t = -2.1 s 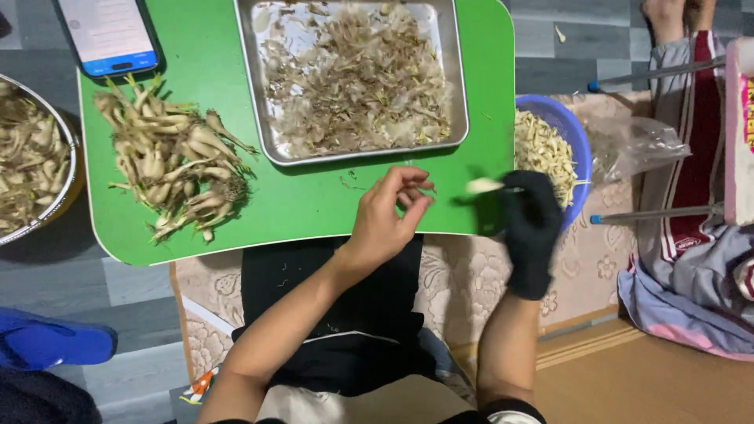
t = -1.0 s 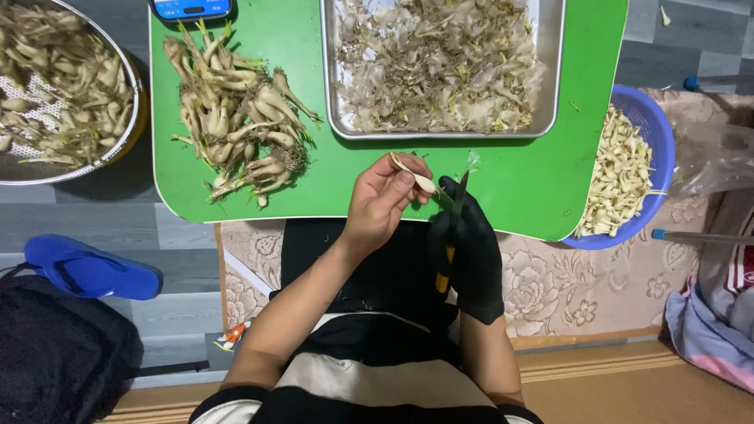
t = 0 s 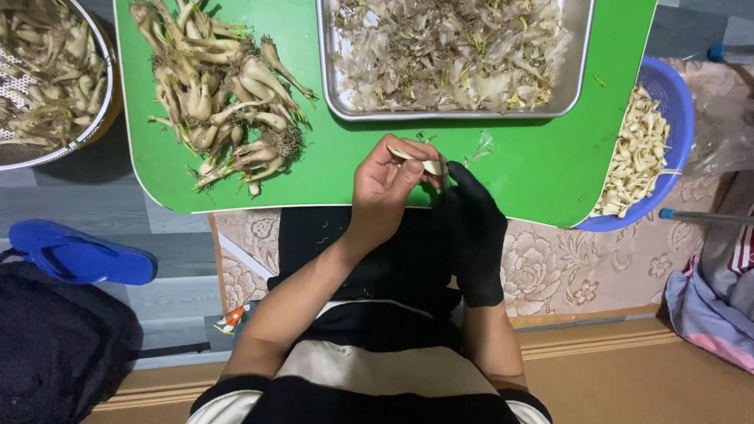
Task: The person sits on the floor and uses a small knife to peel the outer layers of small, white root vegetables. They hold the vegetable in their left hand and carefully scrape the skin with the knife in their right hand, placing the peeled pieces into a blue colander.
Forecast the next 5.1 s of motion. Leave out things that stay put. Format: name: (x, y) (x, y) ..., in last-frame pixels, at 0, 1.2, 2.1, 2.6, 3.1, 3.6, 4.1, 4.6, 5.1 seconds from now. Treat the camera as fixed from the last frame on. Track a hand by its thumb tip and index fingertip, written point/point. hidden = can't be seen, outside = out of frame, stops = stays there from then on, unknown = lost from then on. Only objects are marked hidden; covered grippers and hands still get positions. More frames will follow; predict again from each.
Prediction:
knife with yellow handle: (445, 200) (452, 199) (465, 144) (500, 113) (529, 116) (501, 155) (517, 143) (532, 155) (503, 181)
slender white bulb: (424, 165) (430, 152) (428, 107) (448, 113) (447, 119) (457, 129) (456, 132) (460, 137) (450, 177)
left hand: (418, 160)/(421, 160) (434, 157)/(429, 147) (439, 120)/(433, 103) (458, 132)/(461, 106) (447, 133)/(443, 111) (453, 128)/(447, 121) (445, 135)/(442, 137) (448, 145)/(432, 143) (446, 177)/(441, 195)
right hand: (437, 203)/(454, 168) (447, 200)/(451, 150) (461, 156)/(469, 105) (500, 110)/(501, 57) (480, 121)/(480, 104) (461, 129)/(473, 138) (466, 142)/(471, 141) (464, 141)/(488, 132) (443, 165)/(467, 191)

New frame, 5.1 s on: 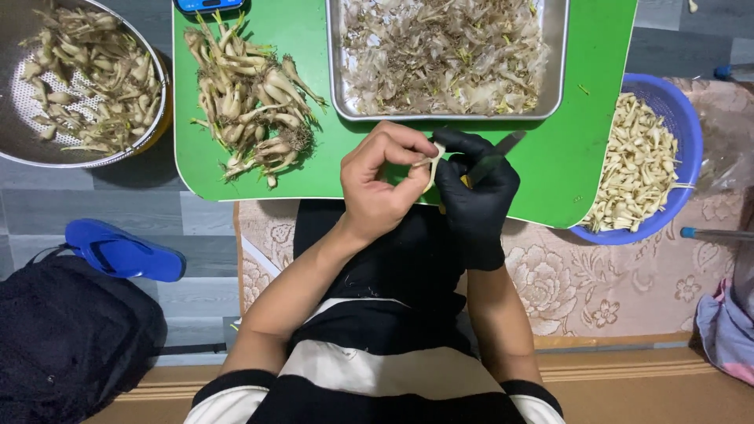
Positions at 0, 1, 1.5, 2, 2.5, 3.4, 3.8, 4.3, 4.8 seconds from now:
knife with yellow handle: (483, 168) (474, 197) (496, 190) (531, 179) (525, 193) (529, 182) (554, 186) (532, 189) (469, 195)
slender white bulb: (435, 161) (437, 166) (452, 148) (477, 146) (463, 164) (482, 174) (517, 166) (473, 170) (438, 151)
left hand: (429, 158)/(424, 170) (422, 168)/(423, 187) (446, 169)/(439, 153) (416, 145)/(416, 152) (441, 165)/(438, 175) (468, 173)/(468, 168) (439, 134)/(446, 155) (485, 183)/(489, 152) (444, 159)/(460, 148)
right hand: (432, 156)/(453, 178) (431, 168)/(444, 145) (455, 161)/(468, 158) (492, 150)/(492, 144) (475, 168)/(479, 170) (504, 165)/(492, 169) (533, 162)/(529, 165) (507, 170)/(494, 160) (471, 198)/(481, 146)

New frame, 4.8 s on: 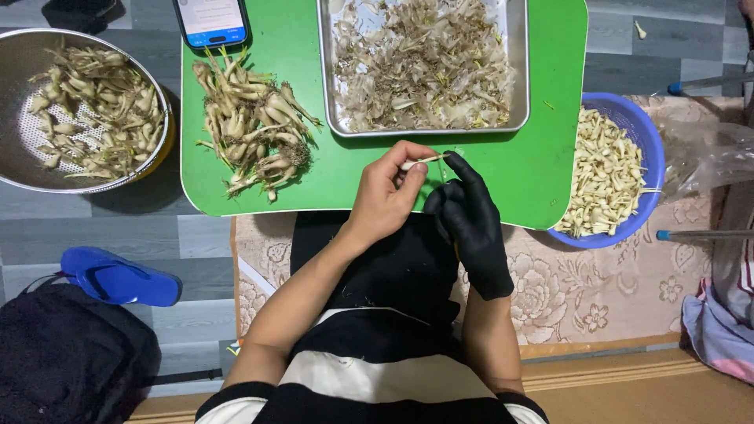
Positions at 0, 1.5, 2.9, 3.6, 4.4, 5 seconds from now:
knife with yellow handle: (448, 200) (416, 180) (511, 172) (494, 182) (502, 170) (513, 174)
slender white bulb: (417, 163) (377, 178) hidden hidden hidden hidden
unpeeled bulb cluster with roots: hidden hidden hidden (221, 112) (396, 167) (455, 104)
left hand: (422, 169)/(436, 158) (400, 178)/(399, 175) (463, 159)/(477, 142) (248, 91)/(248, 78) (412, 148)/(407, 124) (395, 183)/(396, 171)
right hand: (449, 202)/(455, 157) (417, 190)/(429, 179) (523, 162)/(532, 138) (530, 151)/(489, 156) (485, 132)/(473, 157) (509, 145)/(477, 157)

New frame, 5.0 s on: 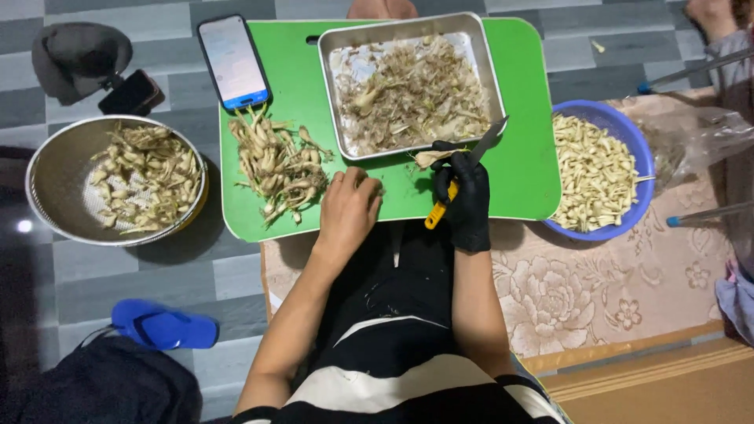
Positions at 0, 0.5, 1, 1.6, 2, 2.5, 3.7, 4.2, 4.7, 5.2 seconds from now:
knife with yellow handle: (467, 171) (444, 188) (450, 187) (449, 189) stops
white bulb with green sprout: (432, 157) (409, 184) (408, 182) (411, 180) (418, 182) (411, 185) (407, 192) stops
left hand: (378, 199)/(376, 188) (402, 186)/(396, 171) (392, 175)/(395, 185) (377, 157)/(379, 166) (399, 140)/(391, 150) (417, 188)/(413, 182) (402, 186)/(400, 187) (405, 188)/(402, 190) (399, 185)/(399, 185) (412, 194)/(411, 189)
right hand: (456, 148)/(435, 162) (417, 181)/(414, 178) (426, 178)/(423, 172) (434, 185)/(441, 188) (438, 184)/(434, 173) (432, 184)/(428, 166) (417, 184)/(413, 180) (416, 184)/(412, 182) (428, 183)/(428, 174) (426, 184)/(423, 182)

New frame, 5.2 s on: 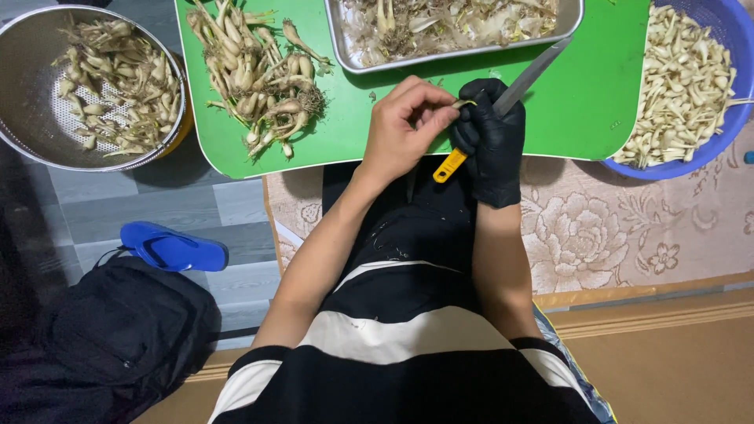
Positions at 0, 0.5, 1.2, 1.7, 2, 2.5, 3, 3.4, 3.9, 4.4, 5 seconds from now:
knife with yellow handle: (500, 110) (477, 115) (474, 111) (475, 110) (479, 110) (479, 110) (484, 111) (486, 111) (485, 116) (485, 119) (491, 122)
white bulb with green sprout: (450, 108) (436, 96) (439, 94) (438, 90) (450, 90) (443, 95) (449, 92) (450, 95) (455, 99) (443, 108) (464, 105)
left hand: (455, 114)/(454, 107) (431, 96)/(429, 93) (426, 90)/(426, 87) (427, 95)/(425, 92) (427, 95)/(426, 88) (438, 104)/(430, 104) (427, 102)/(421, 96) (414, 93)/(404, 94) (440, 109)/(438, 99) (427, 104)/(424, 107) (450, 106)/(444, 104)
right hand: (474, 98)/(470, 94) (427, 126)/(449, 84) (446, 110)/(442, 90) (440, 115)/(445, 93) (450, 107)/(452, 88) (448, 102)/(452, 80) (451, 96)/(448, 84) (454, 102)/(448, 85) (448, 109)/(454, 90) (450, 122)/(448, 102) (454, 93)/(456, 113)

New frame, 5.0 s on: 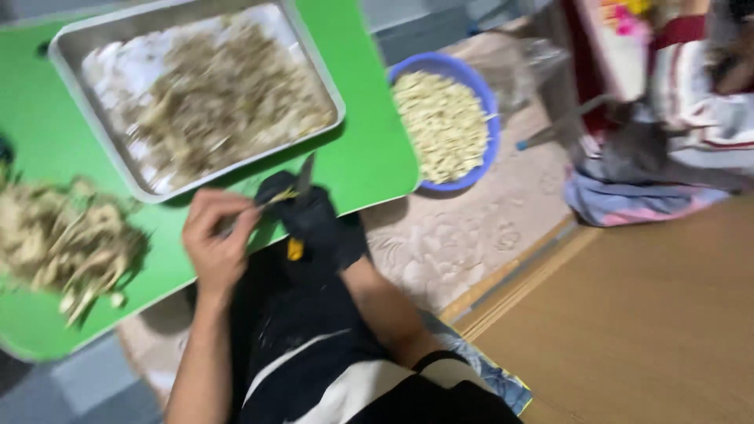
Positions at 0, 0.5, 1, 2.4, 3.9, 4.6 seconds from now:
knife with yellow handle: (300, 206) (300, 207) (303, 214) (331, 209) (271, 245) (275, 238)
white bulb with green sprout: (271, 201) (266, 205) (267, 215) (311, 182) (245, 212) (255, 214)
left hand: (258, 206)/(252, 207) (247, 208)/(242, 213) (253, 214)/(251, 220) (228, 167)/(208, 174) (247, 224)/(237, 203) (256, 223)/(247, 210)
right hand: (260, 195)/(268, 209) (267, 206)/(270, 196) (265, 220)/(267, 218) (325, 190)/(318, 182) (261, 244)/(238, 202) (272, 236)/(245, 212)

